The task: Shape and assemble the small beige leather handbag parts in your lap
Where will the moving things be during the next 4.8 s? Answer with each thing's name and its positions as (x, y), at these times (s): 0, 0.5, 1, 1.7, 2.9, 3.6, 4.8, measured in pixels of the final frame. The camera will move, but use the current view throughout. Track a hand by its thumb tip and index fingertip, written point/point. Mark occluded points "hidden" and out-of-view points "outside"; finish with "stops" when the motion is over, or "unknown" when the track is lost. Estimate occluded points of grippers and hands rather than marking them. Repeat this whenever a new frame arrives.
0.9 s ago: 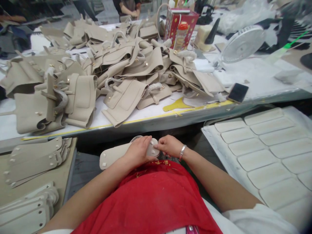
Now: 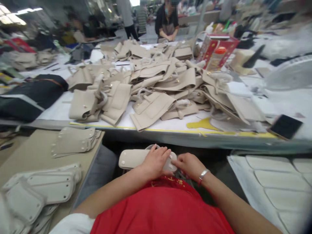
beige oblong base panel with metal studs: (145, 159) (146, 160) (144, 159) (143, 159) (144, 159) (148, 159) (140, 156)
left hand: (170, 175)/(169, 151) (119, 158)/(116, 161) (124, 155)/(121, 163) (122, 158)/(120, 162) (123, 157)/(120, 162) (123, 155)/(117, 163) (119, 154)/(114, 160)
right hand: (171, 161)/(179, 170) (169, 160)/(177, 168) (172, 159)/(178, 169) (173, 159)/(178, 168) (173, 161)/(176, 167) (170, 160)/(176, 168) (119, 167)/(123, 147)

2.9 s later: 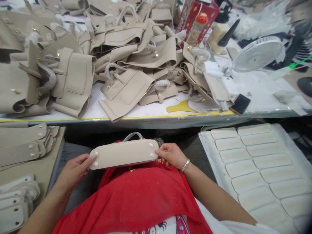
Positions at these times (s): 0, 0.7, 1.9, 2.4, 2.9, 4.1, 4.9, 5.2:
beige oblong base panel with metal studs: (124, 154) (128, 153) (117, 153) (118, 153) (117, 154) (115, 153) (121, 153) (121, 153)
left hand: (96, 157)/(95, 162) (96, 155)/(90, 165) (90, 154)/(85, 162) (90, 155)/(86, 162) (90, 156)/(85, 163) (106, 165)/(106, 141) (114, 167)/(113, 144) (114, 168)/(116, 145)
right hand: (156, 151)/(159, 156) (153, 151)/(159, 157) (92, 171)/(94, 145) (91, 168)/(95, 149) (91, 169)/(95, 148) (115, 167)/(115, 144) (124, 165)/(122, 144) (122, 166)/(122, 143)

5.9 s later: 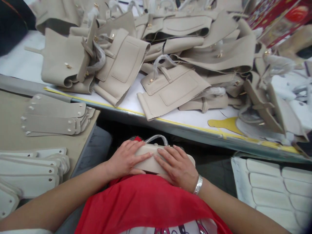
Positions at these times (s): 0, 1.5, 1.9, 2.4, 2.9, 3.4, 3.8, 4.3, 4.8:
beige oblong base panel with metal studs: (154, 159) (161, 167) (160, 166) (156, 165) (158, 164) (160, 162) (159, 162) (159, 165) (161, 166)
left hand: (144, 174)/(152, 154) (172, 185)/(181, 168) (174, 174)/(180, 163) (189, 185)/(194, 160) (190, 180)/(193, 157) (190, 177)/(192, 157) (193, 179)/(191, 156) (190, 163)/(193, 160) (168, 163)/(171, 156)
right hand: (160, 176)/(157, 158) (187, 170)/(183, 155) (192, 171)/(184, 159) (200, 173)/(202, 182) (196, 171)/(199, 180) (197, 172)/(200, 180) (196, 171)/(200, 180) (195, 172)/(200, 176) (190, 165)/(190, 163)

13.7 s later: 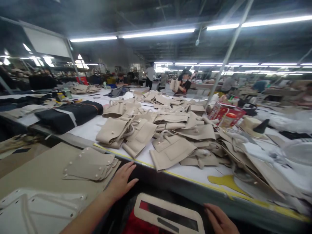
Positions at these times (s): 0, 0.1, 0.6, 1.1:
flat beige handbag body with wrapped handles: (173, 152) (173, 152) (179, 150) (174, 152)
left hand: (134, 178)/(135, 166) (146, 173)/(151, 163) (160, 158)/(164, 159) (162, 147)/(161, 144)
right hand: (205, 211)/(202, 205) (204, 207)/(200, 203) (206, 201)/(203, 200) (183, 168)/(174, 171)

